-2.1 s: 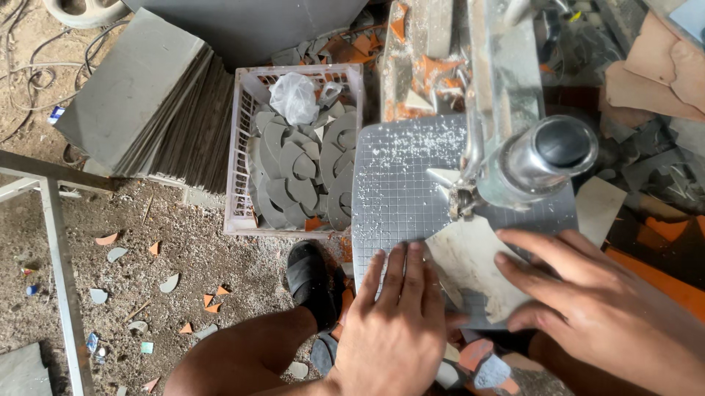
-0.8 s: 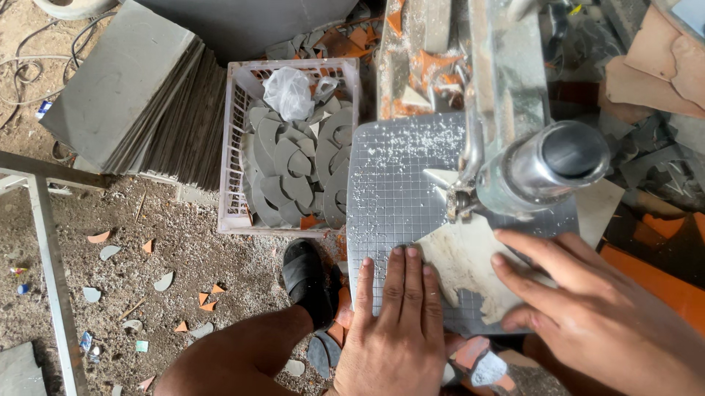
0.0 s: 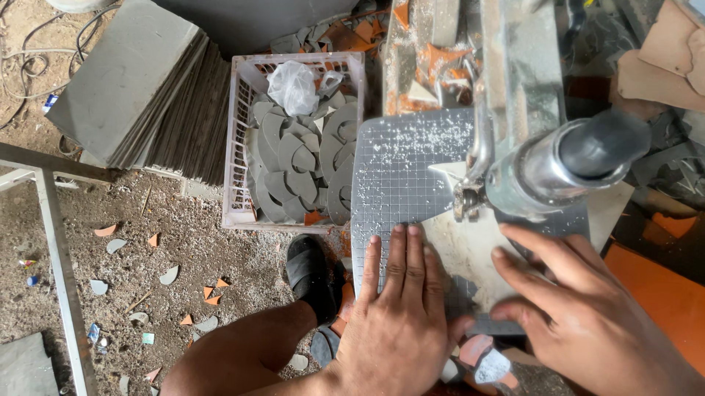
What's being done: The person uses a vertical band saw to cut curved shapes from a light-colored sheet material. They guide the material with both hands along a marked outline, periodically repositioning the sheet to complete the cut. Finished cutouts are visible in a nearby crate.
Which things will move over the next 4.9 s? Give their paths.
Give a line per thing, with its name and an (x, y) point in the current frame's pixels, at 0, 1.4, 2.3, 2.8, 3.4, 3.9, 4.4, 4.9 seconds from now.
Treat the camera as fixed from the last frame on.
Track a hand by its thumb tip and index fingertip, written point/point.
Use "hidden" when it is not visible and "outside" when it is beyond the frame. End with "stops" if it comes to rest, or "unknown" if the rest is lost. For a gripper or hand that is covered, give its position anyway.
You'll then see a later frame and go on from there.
small cream sheet piece: (471, 251) (466, 223) (463, 210) (464, 203) (469, 196) (478, 208) (477, 215) (480, 216)
left hand: (470, 318)/(423, 250) (449, 258)/(419, 199) (440, 229)/(426, 172) (436, 214)/(429, 166) (440, 198)/(441, 148) (433, 239)/(437, 210) (463, 290)/(440, 225) (462, 275)/(442, 219)
right hand: (521, 309)/(503, 264) (484, 278)/(486, 229) (471, 263)/(490, 216) (470, 254)/(492, 214) (467, 242)/(490, 214) (489, 259)/(497, 221) (537, 244)/(511, 228) (527, 243)/(510, 237)

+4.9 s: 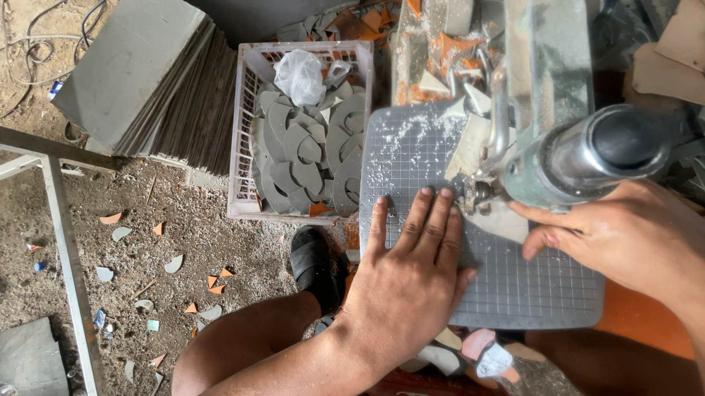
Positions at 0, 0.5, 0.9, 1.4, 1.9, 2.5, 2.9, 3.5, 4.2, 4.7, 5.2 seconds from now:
small cream sheet piece: (490, 211) (495, 215) (497, 219) (499, 216) (499, 212) (502, 226) (501, 227) (505, 223) (499, 220) (492, 218) (489, 211)
left hand: (471, 273)/(451, 215) (472, 261)/(451, 204) (468, 246)/(455, 193) (459, 231)/(457, 185) (457, 224)/(456, 175) (468, 281)/(457, 248) (460, 268)/(464, 251) (460, 261)/(473, 243) (455, 244)/(468, 233) (452, 231)/(457, 229) (447, 223)/(450, 221)
right hand: (538, 240)/(520, 233) (522, 245)/(513, 237) (517, 244)/(514, 210) (519, 234)/(517, 211) (509, 236)/(513, 214) (527, 265)/(523, 240) (520, 261)/(525, 239) (517, 254)/(528, 236) (521, 248)/(516, 216) (514, 238)/(512, 210) (515, 225)/(514, 202)

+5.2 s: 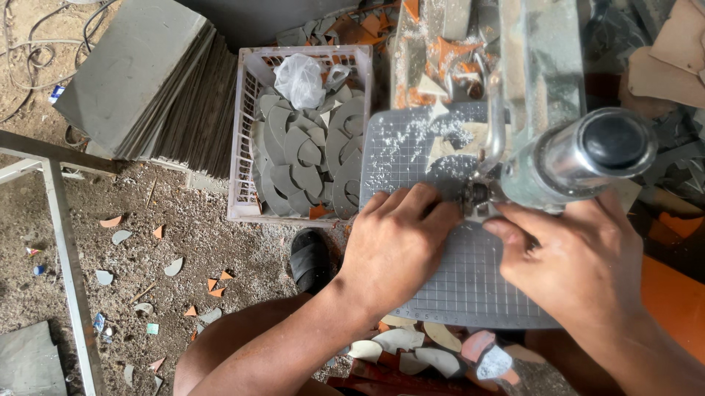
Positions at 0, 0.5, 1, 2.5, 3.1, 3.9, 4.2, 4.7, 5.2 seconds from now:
long cream sheet with pencil outlines: (626, 194) (626, 194) (626, 194) (626, 194) (608, 254) outside outside (348, 376) (333, 288)
left hand: (440, 224)/(443, 222) (456, 263)/(452, 209) (452, 240)/(454, 184) (398, 119)/(388, 95) (311, 213)/(295, 172) (280, 328)/(276, 330) (312, 370)/(317, 365) (300, 363)/(298, 346) (261, 296)/(263, 276)
right hand: (506, 226)/(505, 204) (506, 217)/(504, 210) (511, 212)/(505, 202) (611, 229)/(622, 228) (541, 265)/(598, 235) (662, 274)/(650, 243) (506, 366)/(503, 334) (482, 315)/(479, 282) (460, 285)/(466, 273)

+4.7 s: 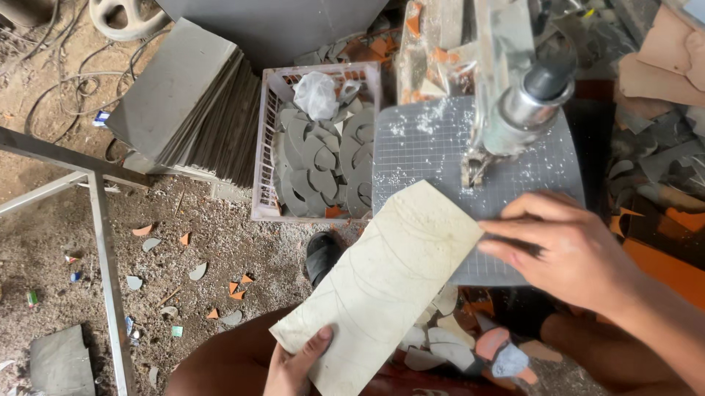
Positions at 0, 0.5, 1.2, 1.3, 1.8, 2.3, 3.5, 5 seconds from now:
long cream sheet with pencil outlines: (380, 284) (359, 228) (360, 209) (361, 211) (365, 218) (364, 229) (381, 268) (483, 302)
left hand: (326, 323)/(321, 314) (292, 251)/(292, 238) (287, 216)/(285, 199) (288, 219)/(286, 202) (289, 237)/(285, 220) (295, 248)/(293, 233) (332, 302)/(349, 287) (375, 324)/(366, 318)
right hand: (491, 250)/(486, 223) (469, 227)/(474, 217) (475, 229)/(475, 214) (475, 229)/(475, 214) (474, 221)/(478, 203) (476, 219)/(480, 205) (432, 320)/(437, 264) (503, 286)/(492, 248)

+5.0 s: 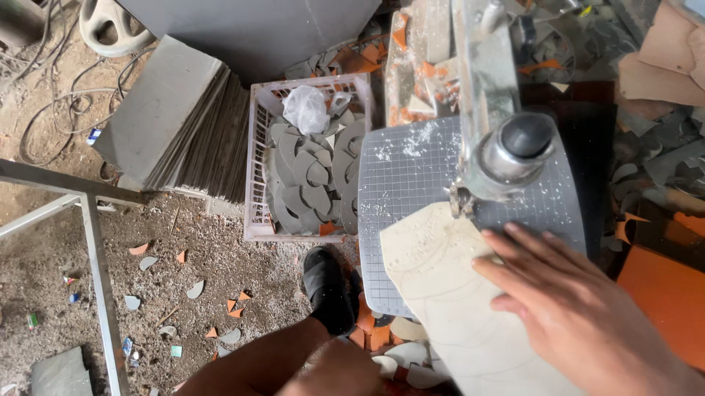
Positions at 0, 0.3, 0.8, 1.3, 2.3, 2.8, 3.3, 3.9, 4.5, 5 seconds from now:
long cream sheet with pencil outlines: (479, 319) (526, 304) (539, 288) (541, 281) (547, 262) (552, 251) (552, 231) (548, 208) (526, 180) (512, 158)
left hand: (372, 339)/(363, 332) (372, 314)/(361, 283) (427, 289)/(424, 251) (427, 288)/(425, 245) (431, 265)/(426, 230) (426, 255)/(425, 221) (429, 248)/(424, 211) (439, 244)/(422, 203) (438, 229)/(414, 193) (445, 224)/(415, 195)
right hand: (500, 302)/(488, 262) (548, 297)/(513, 256) (499, 349)/(512, 257) (495, 342)/(511, 257) (492, 313)/(504, 236) (487, 300)/(500, 223) (492, 288)/(501, 217) (511, 268)/(530, 220) (509, 242)/(513, 186) (528, 215)/(523, 175)

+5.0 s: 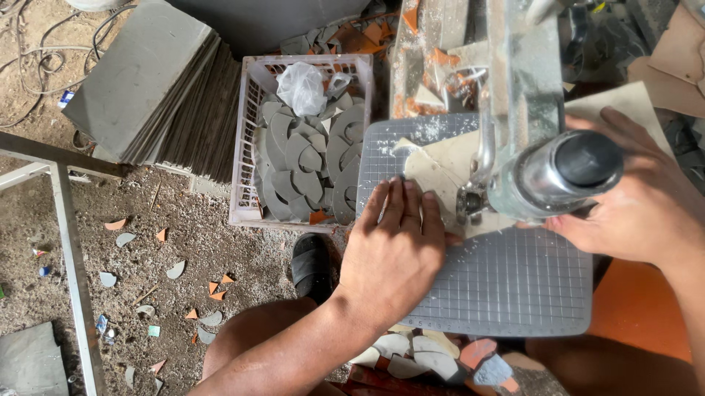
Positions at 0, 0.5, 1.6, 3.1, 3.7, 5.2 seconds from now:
long cream sheet with pencil outlines: (534, 163) (518, 139) (471, 125) (594, 236) (581, 252) (573, 254)
left hand: (457, 228)/(426, 194) (457, 229)/(423, 197) (413, 227)/(430, 203) (479, 382)/(446, 361) (458, 310)/(447, 242) (453, 262)/(446, 211)
right hand: (540, 222)/(541, 180) (540, 192)/(543, 145) (543, 134)/(557, 150) (539, 270)/(568, 194) (522, 283)/(543, 212) (503, 257)/(544, 206)

